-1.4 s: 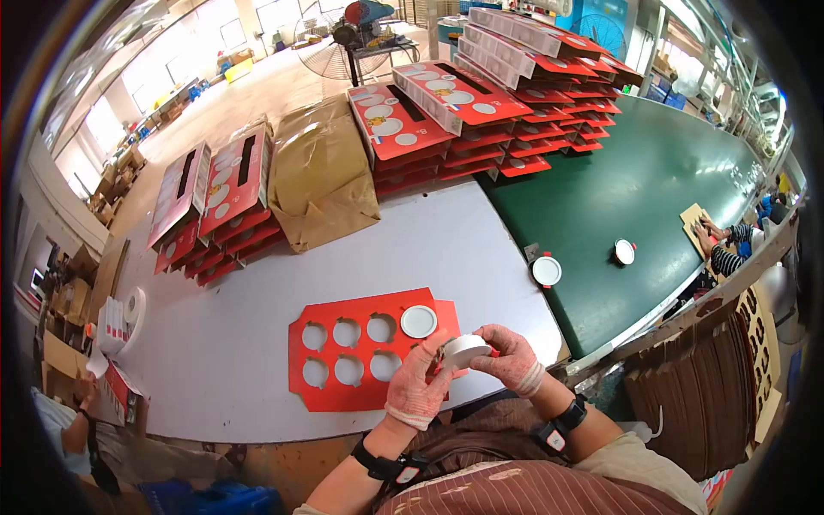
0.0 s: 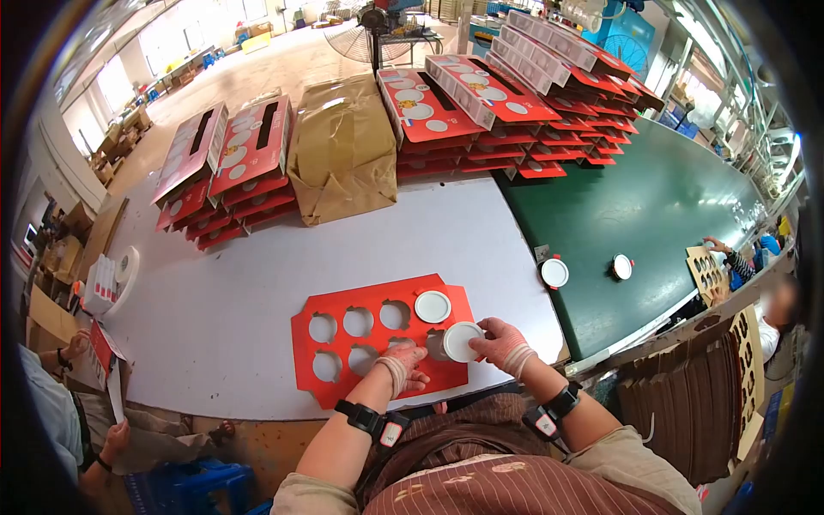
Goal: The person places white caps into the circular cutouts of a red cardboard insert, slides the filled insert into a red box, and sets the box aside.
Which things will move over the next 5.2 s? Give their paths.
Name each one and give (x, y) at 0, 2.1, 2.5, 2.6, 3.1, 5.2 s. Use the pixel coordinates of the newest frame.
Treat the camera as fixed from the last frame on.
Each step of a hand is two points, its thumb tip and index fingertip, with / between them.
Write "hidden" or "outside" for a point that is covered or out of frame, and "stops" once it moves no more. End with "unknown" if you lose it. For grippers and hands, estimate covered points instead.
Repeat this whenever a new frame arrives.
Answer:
red cardboard insert with round cutouts: (377, 340) (462, 316) (423, 325) (410, 347) (411, 332) (459, 317)
white cap with red tabs: (463, 341) hidden (493, 367) (503, 358) (492, 350) (492, 350)

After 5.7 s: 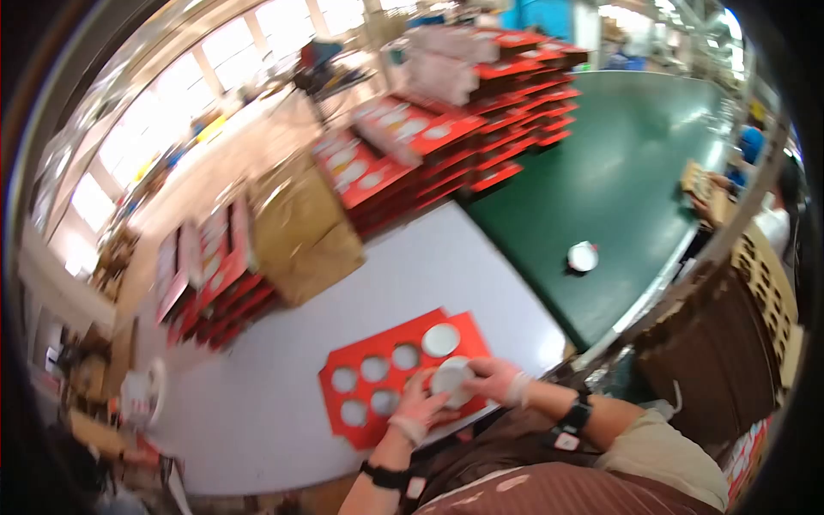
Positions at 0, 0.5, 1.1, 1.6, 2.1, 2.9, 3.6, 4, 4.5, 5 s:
red cardboard insert with round cutouts: (397, 377) (399, 381) (406, 395) (408, 400) (410, 398) (414, 395) (403, 381) (403, 379) (405, 377) (394, 380)
white cap with red tabs: (453, 382) (462, 356) (430, 367) (429, 372) (428, 373) (422, 375) (406, 359) stops
white cap with red tabs: (582, 257) (582, 257) (582, 257) (582, 257) (582, 257) (582, 257) (582, 257) (567, 272) (522, 293) (451, 373)
left hand: (446, 394)/(431, 367) (395, 364)/(391, 364) (415, 385)/(404, 375) (421, 389)/(413, 380) (423, 388)/(418, 383) (421, 386)/(413, 382) (396, 372)/(389, 368) (404, 367)/(389, 367) (394, 373)/(370, 362) (443, 396)/(437, 372)
right hand: (462, 384)/(459, 374) (473, 356)/(469, 350) (442, 362)/(444, 348) (442, 364)/(447, 354) (445, 365)/(445, 352) (444, 382)/(431, 355) (530, 281)/(536, 266) (560, 275)/(580, 263) (530, 290)/(533, 280) (458, 385)/(455, 366)

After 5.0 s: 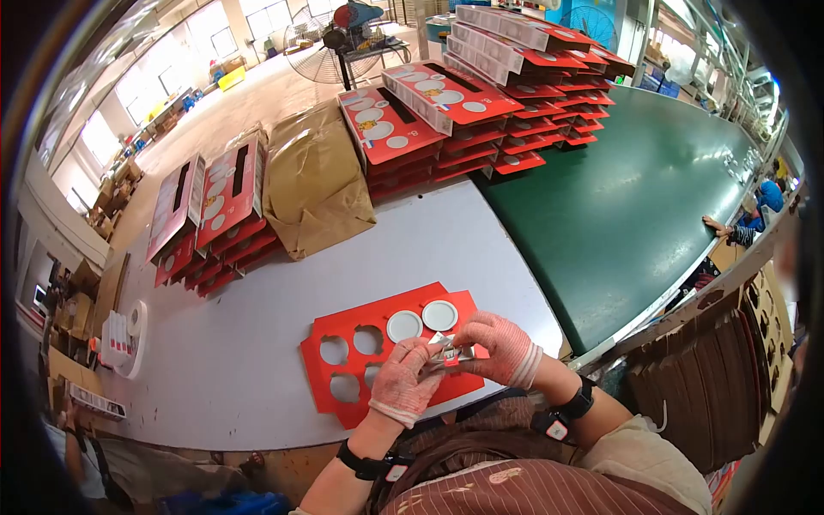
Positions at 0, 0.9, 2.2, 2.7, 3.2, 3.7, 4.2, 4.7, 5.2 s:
red cardboard insert with round cutouts: (390, 353) (390, 353) (399, 357) (403, 359) (403, 358) stops
white cap with red tabs: (447, 353) (447, 402) (430, 363) (434, 368) (434, 369) (433, 366) (434, 365) (430, 370) hidden
left hand: (442, 375)/(440, 349) (441, 406)/(445, 367) (411, 377)/(403, 377) (423, 385)/(415, 380) (428, 386)/(419, 380) (429, 382)/(418, 378) (430, 381)/(419, 378) (419, 383)/(410, 379) (448, 352)/(428, 317)
right hand: (460, 365)/(461, 345) (453, 372)/(447, 368) (439, 359)/(445, 345) (445, 359)/(452, 351) (453, 365)/(456, 355) (451, 368)/(454, 353) (453, 372)/(446, 350) (498, 330)/(503, 316) (479, 329)/(475, 323)

